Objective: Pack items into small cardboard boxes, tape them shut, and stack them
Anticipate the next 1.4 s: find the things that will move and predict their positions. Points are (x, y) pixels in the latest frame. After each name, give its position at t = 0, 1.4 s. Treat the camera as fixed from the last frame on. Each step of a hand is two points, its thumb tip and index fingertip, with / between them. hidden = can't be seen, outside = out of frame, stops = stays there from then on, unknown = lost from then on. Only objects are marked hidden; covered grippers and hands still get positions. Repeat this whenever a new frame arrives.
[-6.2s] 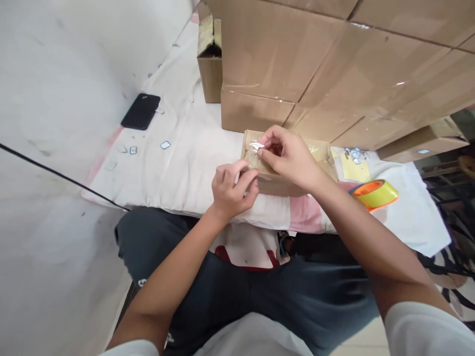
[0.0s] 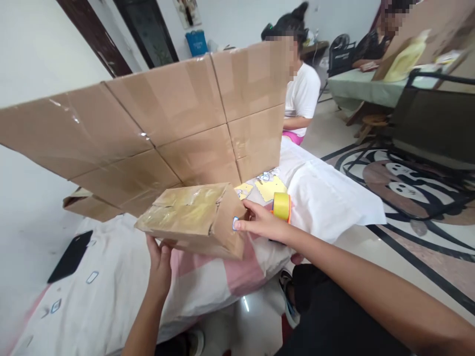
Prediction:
small taped cardboard box: (193, 218) (295, 147)
left hand: (170, 236)/(161, 217) (96, 290)/(106, 280)
right hand: (231, 228)/(233, 213) (305, 156)/(308, 160)

